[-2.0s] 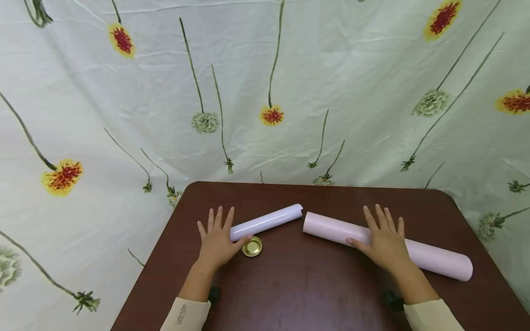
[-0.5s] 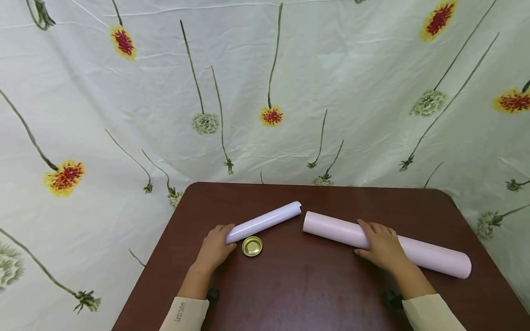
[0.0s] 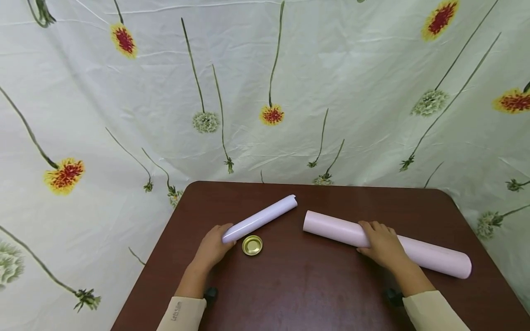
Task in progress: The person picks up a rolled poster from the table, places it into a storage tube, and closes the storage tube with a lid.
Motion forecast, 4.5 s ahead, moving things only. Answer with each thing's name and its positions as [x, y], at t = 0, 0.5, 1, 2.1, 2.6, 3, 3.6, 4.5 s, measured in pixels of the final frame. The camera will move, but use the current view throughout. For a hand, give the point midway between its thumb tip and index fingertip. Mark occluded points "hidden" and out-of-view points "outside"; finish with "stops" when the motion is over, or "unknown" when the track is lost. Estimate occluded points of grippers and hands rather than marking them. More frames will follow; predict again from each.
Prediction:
rolled white poster: [260, 219] [258, 216] [257, 218] [261, 222] [263, 226] [266, 230] stops
pink storage tube: [386, 245] [386, 244] [389, 242] [394, 241] [395, 240] [396, 237] [396, 235] [392, 237]
right hand: [348, 235] [348, 234] [350, 232] [356, 232] [357, 230] [359, 230] [359, 229] [356, 234]

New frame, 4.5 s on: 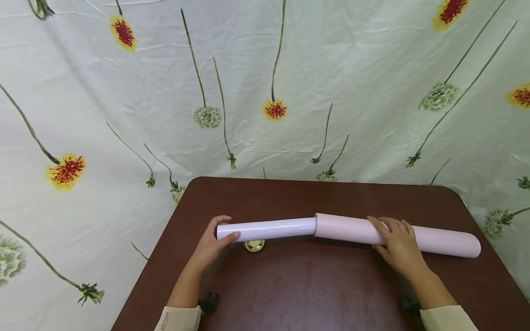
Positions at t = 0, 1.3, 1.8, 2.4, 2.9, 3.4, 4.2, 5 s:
pink storage tube: [397, 235] [392, 239] [391, 238] [389, 238] [387, 238] [384, 238] [379, 238] [377, 239]
left hand: [224, 225] [220, 220] [220, 219] [223, 220] [225, 220] [229, 222] [232, 224] [236, 226]

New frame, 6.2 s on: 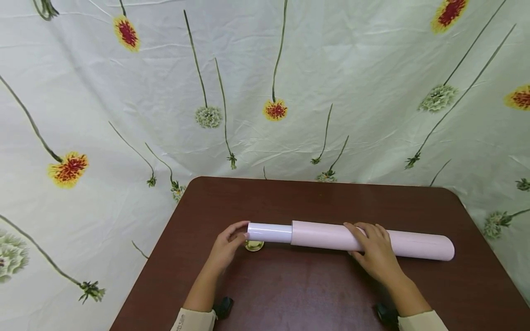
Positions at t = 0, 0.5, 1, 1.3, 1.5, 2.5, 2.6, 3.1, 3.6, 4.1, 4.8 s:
pink storage tube: [372, 240] [371, 240] [369, 241] [369, 241] [368, 241] [365, 242] [365, 242] [363, 242] [362, 242] [360, 243] [357, 243]
left hand: [239, 228] [243, 229] [245, 231] [246, 231] [247, 232] [251, 235] [252, 235] [254, 235] [257, 236] [259, 237] [263, 239]

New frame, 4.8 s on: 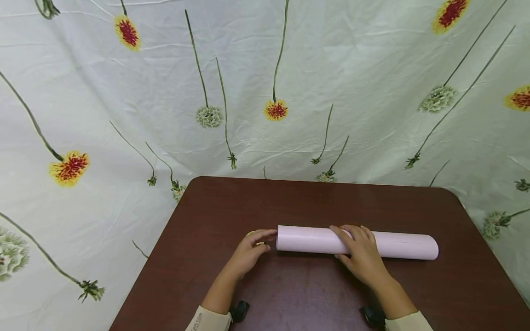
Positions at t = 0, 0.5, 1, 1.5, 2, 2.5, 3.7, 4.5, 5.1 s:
round gold lid: [255, 240] [255, 240] [255, 240] [255, 240] [256, 240] [257, 241] [262, 236] [268, 234] [269, 234]
left hand: [263, 239] [265, 241] [261, 240] [252, 238] [249, 239] [251, 241] [257, 233] [261, 231] [264, 229]

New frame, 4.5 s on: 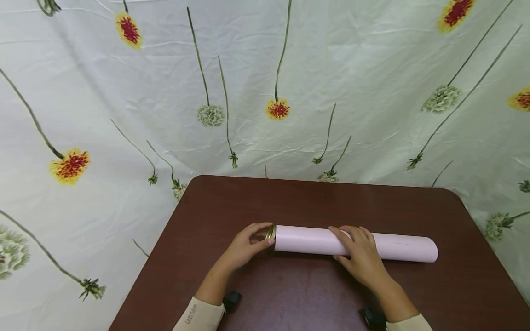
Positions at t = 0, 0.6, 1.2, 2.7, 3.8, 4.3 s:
pink storage tube: [356, 243] [353, 243] [347, 244] [326, 239] [309, 236] [310, 236]
left hand: [263, 231] [265, 229] [272, 227] [253, 222] [233, 222] [235, 222]

